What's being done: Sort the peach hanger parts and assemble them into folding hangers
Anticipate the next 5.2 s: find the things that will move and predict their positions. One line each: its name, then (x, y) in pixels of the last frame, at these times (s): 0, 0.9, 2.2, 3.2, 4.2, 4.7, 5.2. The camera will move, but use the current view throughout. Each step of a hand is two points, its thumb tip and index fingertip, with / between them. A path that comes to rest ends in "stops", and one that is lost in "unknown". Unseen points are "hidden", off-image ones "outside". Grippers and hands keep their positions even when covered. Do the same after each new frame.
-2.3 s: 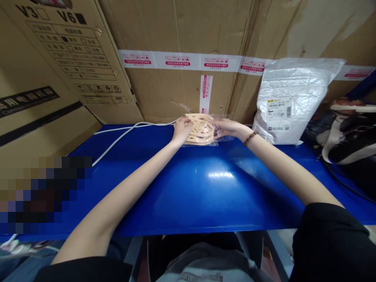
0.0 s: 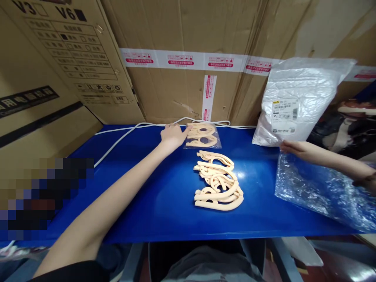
clear plastic bag: (320, 188) (316, 180) stops
clear plastic bag: (203, 136) (204, 138) (203, 161) (196, 140) (269, 165) (308, 180) (309, 174)
bunch of peach folding hangers: (201, 136) (203, 138) (203, 161) (197, 182) stops
left hand: (194, 129)/(186, 135) (196, 132)/(189, 119) (195, 153)/(189, 138) (180, 127)/(180, 116) (229, 154)/(232, 156) (174, 134)/(175, 134) (175, 126)/(178, 130)
right hand: (277, 148)/(281, 151) (228, 130)/(222, 128) (215, 159)/(216, 147) (234, 139)/(243, 147) (261, 121)/(263, 128) (269, 153)/(269, 156) (279, 173)/(273, 167)

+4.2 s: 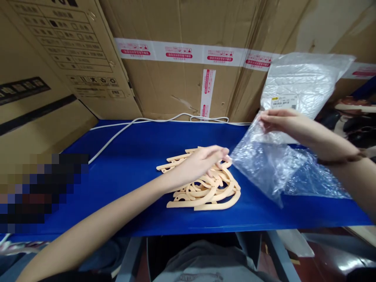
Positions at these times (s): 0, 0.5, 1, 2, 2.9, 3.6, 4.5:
clear plastic bag: (267, 159) (305, 175) (306, 170) (303, 161) stops
peach folding hanger: hidden hidden hidden (208, 156) (203, 165) (231, 134) (213, 112)
small peach hanger tip: hidden hidden hidden hidden hidden (203, 125) (180, 123)
left hand: (227, 149)/(231, 151) (172, 130)/(173, 130) (173, 122)/(177, 125) (190, 140)/(195, 143) (176, 126)/(183, 136) (204, 108)/(206, 115) (196, 106)/(205, 121)
right hand: (260, 117)/(262, 123) (267, 149)/(267, 152) (276, 169)/(271, 164) (204, 149)/(205, 149) (189, 160)/(192, 160) (217, 108)/(215, 110) (236, 96)/(230, 99)

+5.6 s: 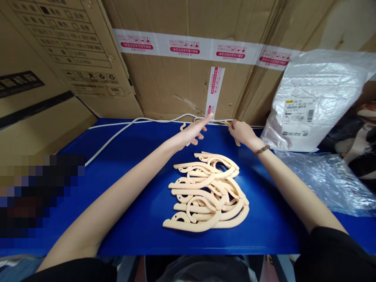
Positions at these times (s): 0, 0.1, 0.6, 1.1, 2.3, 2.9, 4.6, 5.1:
peach folding hanger: (203, 125) (201, 125) (210, 124) (225, 125) (213, 116) (213, 118) hidden hidden
left hand: (208, 120)/(210, 125) (206, 113)/(209, 125) (202, 116)/(204, 119) (201, 116)/(202, 123) (213, 113)/(215, 120) (207, 110)/(206, 120) unknown
right hand: (230, 127)/(231, 128) (230, 129)/(231, 128) (212, 117)/(213, 127) (220, 114)/(220, 115) (221, 117)/(219, 114) (215, 115)/(213, 125) unknown

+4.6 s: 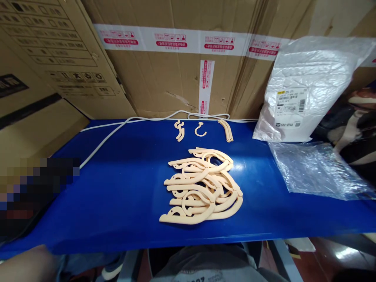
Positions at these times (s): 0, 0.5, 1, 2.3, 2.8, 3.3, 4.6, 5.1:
peach folding hanger: (199, 165) (199, 165) (199, 165) (241, 136) (261, 123) (236, 120) (187, 122) (186, 125)
curved peach hanger arm: hidden hidden hidden hidden hidden hidden (229, 122) (229, 130)
small peach hanger tip: hidden hidden hidden (199, 128) (175, 129) (173, 129) hidden hidden

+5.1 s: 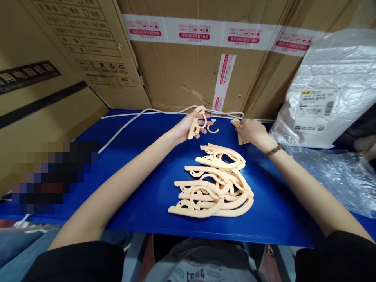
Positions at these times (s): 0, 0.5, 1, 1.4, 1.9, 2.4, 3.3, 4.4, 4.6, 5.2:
peach folding hanger: (198, 121) (214, 125) (235, 103) (264, 112) (227, 101) (221, 112) hidden hidden hidden hidden
left hand: (203, 115)/(211, 117) (215, 116)/(214, 118) (218, 105)/(221, 111) (218, 121)/(213, 132) (216, 100)/(222, 110) (222, 104)/(223, 117) (192, 117)/(190, 118) (211, 137)/(211, 138) (211, 143)/(210, 142) (206, 149)/(203, 142)
right hand: (236, 128)/(242, 126) (215, 115)/(218, 127) (237, 106)/(236, 115) (246, 97)/(240, 104) (248, 98)/(256, 93) (232, 116)/(228, 115) (252, 135)/(251, 133) (213, 153)/(214, 143) (216, 149)/(216, 141) (216, 148)/(214, 147)

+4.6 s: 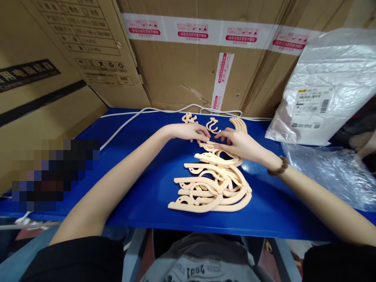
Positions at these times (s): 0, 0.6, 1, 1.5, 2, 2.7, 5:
peach folding hanger: (219, 157) (218, 156) (219, 155) (246, 138) (270, 124) (215, 94) hidden
left hand: (210, 140)/(209, 140) (205, 147)/(202, 140) (203, 146)/(201, 144) (220, 100)/(220, 110) (196, 105)/(193, 112) (217, 96)/(224, 100) unknown
right hand: (215, 146)/(215, 139) (215, 145)/(213, 145) (215, 143)/(213, 144) (231, 105)/(231, 105) (248, 98)/(238, 101) (250, 88)/(247, 83) (225, 113)/(227, 112)

